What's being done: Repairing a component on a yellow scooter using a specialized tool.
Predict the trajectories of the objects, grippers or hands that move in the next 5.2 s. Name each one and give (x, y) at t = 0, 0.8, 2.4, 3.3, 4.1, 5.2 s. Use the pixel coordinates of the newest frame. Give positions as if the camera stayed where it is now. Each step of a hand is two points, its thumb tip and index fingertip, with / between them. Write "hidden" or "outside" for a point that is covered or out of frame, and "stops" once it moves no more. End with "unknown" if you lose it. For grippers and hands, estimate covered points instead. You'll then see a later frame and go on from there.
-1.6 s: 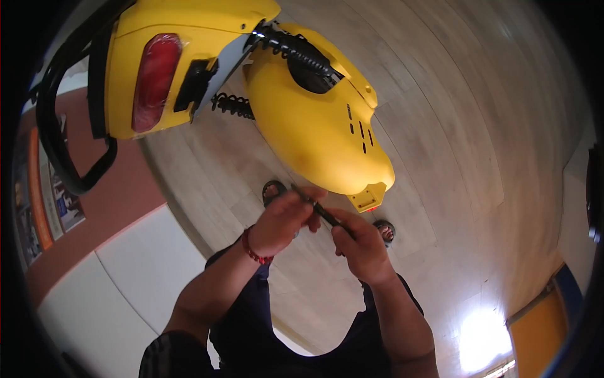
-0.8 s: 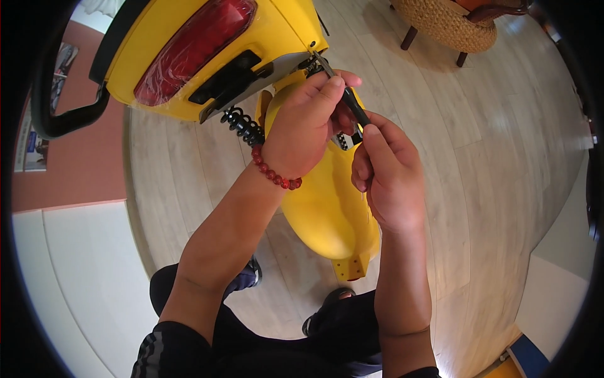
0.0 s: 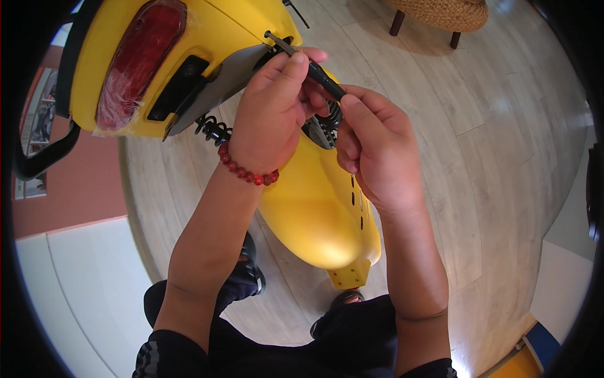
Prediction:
black screwdriver handle: (333, 89) (344, 65) (382, 157) (390, 181) (371, 188) (473, 208)
metal screwdriver bit: (282, 44) (282, 40) (340, 105) (370, 143) (325, 136) hidden
left hand: (294, 56)/(322, 59) (298, 48)/(331, 46) (319, 99)/(341, 90) (361, 150)/(373, 134) (298, 145)/(318, 129) (296, 124)/(310, 116)
right hand: (349, 100)/(329, 105) (369, 77)/(350, 89) (401, 158)/(376, 159) (401, 170)/(384, 179) (383, 192)/(366, 201) (501, 179)/(481, 182)

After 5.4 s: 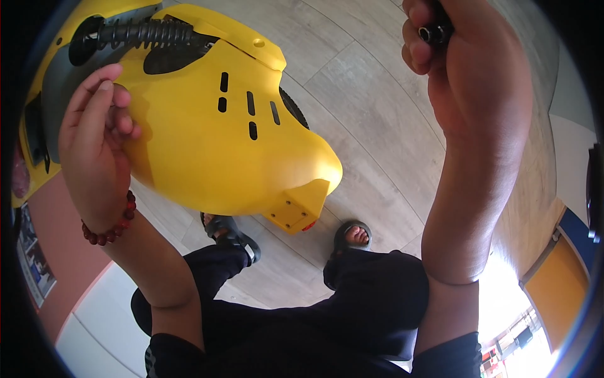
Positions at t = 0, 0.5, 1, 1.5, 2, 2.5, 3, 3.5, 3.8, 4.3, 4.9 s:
black screwdriver handle: (434, 33) (407, 26) (439, 16) outside (255, 142) hidden hidden hidden hidden hidden hidden
metal screwdriver bit: hidden hidden hidden outside (48, 77) hidden hidden hidden hidden hidden hidden
left hand: (102, 90)/(118, 68) (100, 83)/(121, 68) (100, 79)/(122, 60) (149, 86)/(150, 81) (91, 123)/(131, 92) unknown
right hand: outside outside outside outside/(331, 5) (265, 159)/(261, 184) unknown

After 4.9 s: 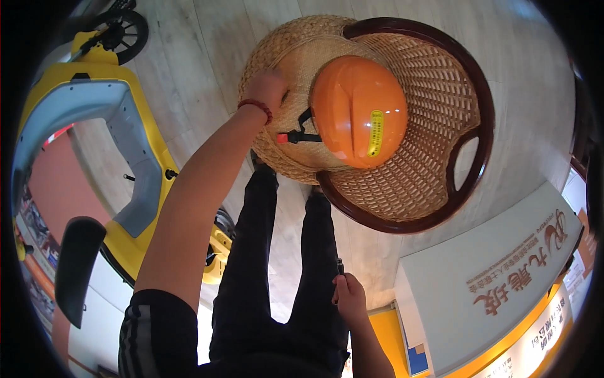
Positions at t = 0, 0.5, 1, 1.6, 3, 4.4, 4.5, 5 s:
black screwdriver handle: (341, 274) outside outside outside outside (105, 344) (98, 341) (86, 330)
metal screwdriver bit: (266, 179) (259, 377) hidden outside (189, 375) (99, 339) (93, 337) (83, 329)
left hand: (274, 85)/(274, 79) outside unknown
right hand: (340, 278)/(334, 285) outside outside outside outside (104, 344)/(107, 347) (98, 342)/(101, 344) (86, 331)/(88, 333)

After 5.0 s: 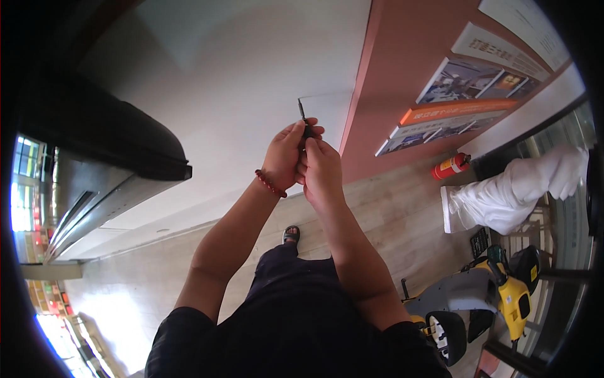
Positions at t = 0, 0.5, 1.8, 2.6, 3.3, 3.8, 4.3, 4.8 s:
black screwdriver handle: (308, 140) (310, 138) (317, 340) outside (335, 367) (346, 364) (358, 362) (360, 361)
metal screwdriver bit: (301, 109) (304, 111) (341, 332) outside (348, 362) (358, 359) (368, 357) (370, 356)
left hand: (297, 122)/(312, 124) (314, 131)/(326, 140) (337, 328)/(334, 335) outside (346, 363)/(342, 365) (356, 361)/(353, 363) (366, 358)/(364, 360) (368, 357)/(367, 359)
right hand: (308, 140)/(304, 152) (313, 138)/(302, 150) (316, 344)/(314, 338) outside (333, 367)/(329, 366) (344, 365)/(343, 361) (355, 364)/(355, 360) (357, 361)/(357, 358)

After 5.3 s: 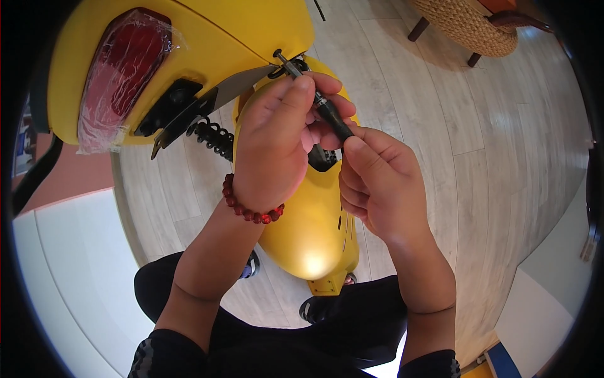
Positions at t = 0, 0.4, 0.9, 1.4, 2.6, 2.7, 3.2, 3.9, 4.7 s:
black screwdriver handle: (340, 127) (339, 124) (348, 114) (344, 115) (363, 132) (360, 139) (371, 139) (363, 144) (305, 227)
metal screwdriver bit: (289, 66) (288, 65) (289, 60) (286, 62) (285, 65) (286, 66) (292, 68) (293, 69) (271, 144)
left hand: (294, 81)/(333, 86) (293, 79)/(332, 84) (290, 73)/(336, 76) (285, 71)/(322, 72) (291, 75)/(325, 69) (288, 73)/(322, 67) (297, 73)/(332, 65) (294, 79)/(320, 65) (270, 160)/(288, 155)
right hand: (353, 139)/(332, 147) (355, 137)/(338, 153) (356, 131)/(345, 126) (357, 136)/(359, 106) (366, 160)/(374, 132) (386, 155)/(373, 141) (412, 139)/(392, 128) (366, 161)/(370, 134) (306, 245)/(285, 242)

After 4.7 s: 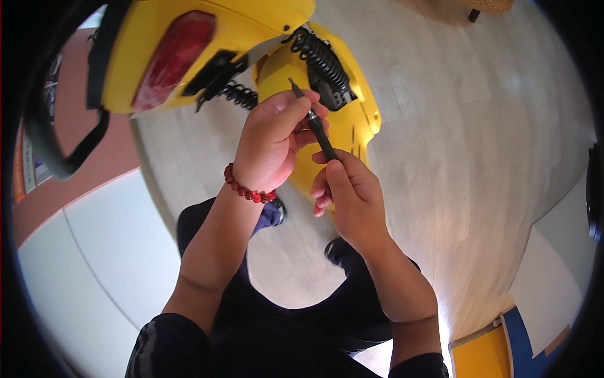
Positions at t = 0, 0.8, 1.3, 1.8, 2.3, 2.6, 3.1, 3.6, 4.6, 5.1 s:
black screwdriver handle: (327, 148) (223, 188) (229, 156) (228, 147) (228, 144) (228, 138) stops
metal screwdriver bit: (296, 90) (204, 142) (213, 113) (213, 106) (214, 103) (213, 98) (213, 99) (208, 100) (212, 98) hidden
left hand: (297, 101)/(310, 97) (204, 146)/(218, 143) (212, 120)/(227, 117) (211, 119)/(226, 117) (212, 116)/(228, 116) (213, 111)/(229, 110) (215, 110)/(232, 107) (213, 110)/(228, 107) (215, 100)/(231, 102) (208, 103)/(225, 108)
right hand: (328, 162)/(312, 165) (221, 199)/(221, 196) (225, 163)/(229, 158) (227, 155)/(228, 148) (229, 151)/(229, 144) (228, 148)/(228, 140) (230, 147)/(227, 141) (234, 144)/(220, 145) (229, 143)/(226, 144) (225, 142)/(232, 143)

